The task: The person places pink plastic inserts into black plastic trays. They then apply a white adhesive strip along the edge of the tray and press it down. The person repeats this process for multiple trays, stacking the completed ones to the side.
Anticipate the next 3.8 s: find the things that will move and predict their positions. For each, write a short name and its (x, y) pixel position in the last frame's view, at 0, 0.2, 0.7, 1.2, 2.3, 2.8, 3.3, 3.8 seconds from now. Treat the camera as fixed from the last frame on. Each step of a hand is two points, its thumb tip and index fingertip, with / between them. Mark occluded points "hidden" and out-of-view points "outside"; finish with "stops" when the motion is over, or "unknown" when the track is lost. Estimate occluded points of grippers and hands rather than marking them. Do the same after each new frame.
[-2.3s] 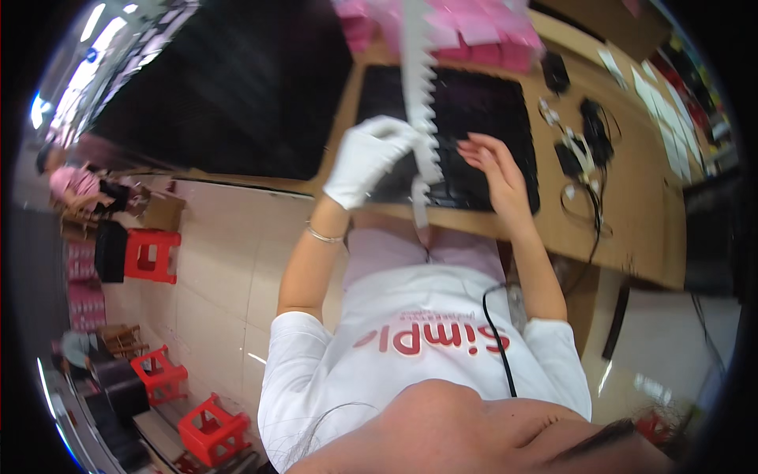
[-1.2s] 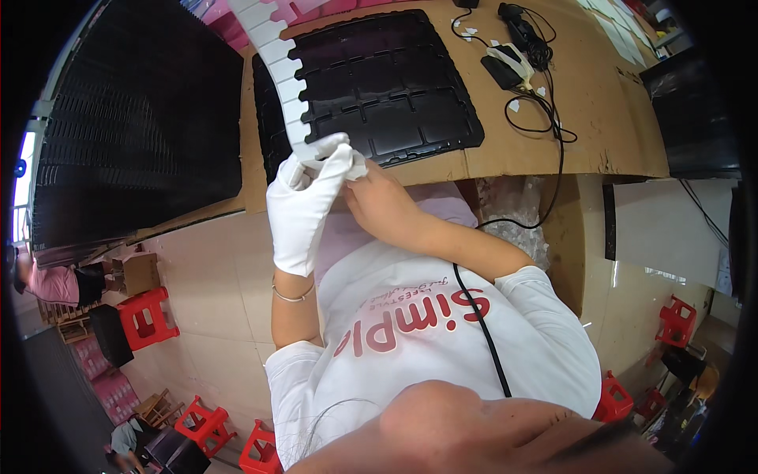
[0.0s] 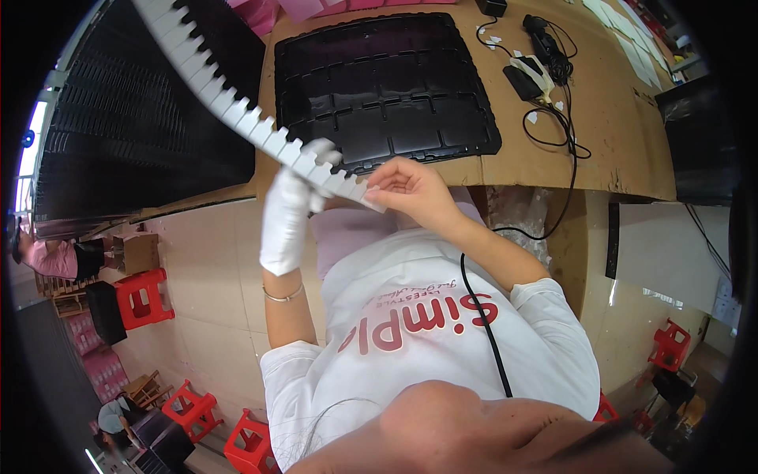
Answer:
long white strip of adhesive tabs: (227, 109) (301, 88) (256, 86) (259, 80) (235, 81) (233, 77) (223, 89) (266, 67)
small white adhesive tab: hidden (361, 183) (303, 51) (307, 56) hidden hidden hidden hidden
small white adhesive tab: hidden hidden hidden hidden (323, 139) (355, 44) (352, 47) hidden
left hand: (310, 171)/(324, 156) (344, 175)/(343, 169) (313, 134)/(313, 131) (317, 138)/(317, 136) (315, 127)/(315, 122) (320, 127)/(319, 122) (313, 128)/(311, 123) (334, 117)/(335, 119)
right hand: (372, 199)/(371, 186) (372, 192)/(375, 183) (306, 49)/(309, 47) (308, 54)/(314, 45) (332, 138)/(333, 134) (356, 41)/(359, 37) (358, 44)/(361, 44) (350, 123)/(353, 124)

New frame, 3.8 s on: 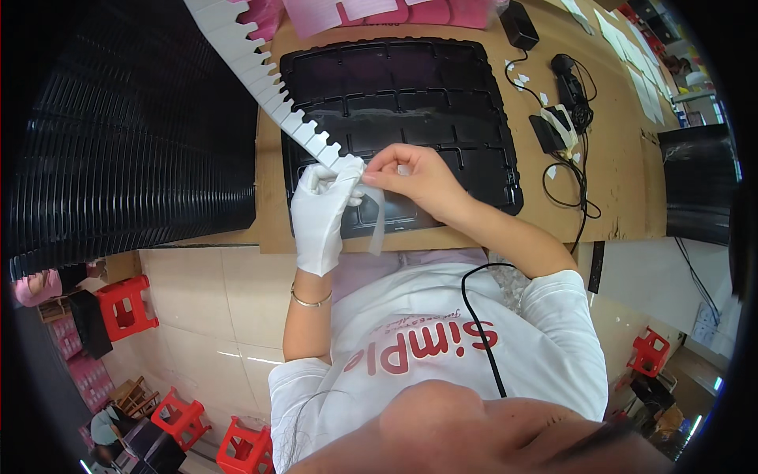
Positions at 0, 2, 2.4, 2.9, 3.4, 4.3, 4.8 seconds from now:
long white strip of adhesive tabs: (269, 95) (253, 84) (259, 84) (286, 76) (261, 91) (262, 89) (272, 112)
small white adhesive tab: (360, 181) (419, 57) (417, 58) hidden hidden hidden hidden
small white adhesive tab: hidden hidden hidden hidden (436, 78) (470, 79) hidden
left hand: (351, 167)/(350, 167) (333, 159)/(334, 165) (337, 161)/(334, 165) (361, 153)/(358, 158) (339, 159)/(333, 171) (339, 160)/(331, 171) (318, 177)/(333, 179)
right hand: (370, 175)/(370, 173) (421, 60)/(429, 56) (418, 60)/(424, 59) (404, 143)/(387, 150) (446, 81)/(445, 76) (476, 74)/(468, 71) (360, 188)/(362, 182)

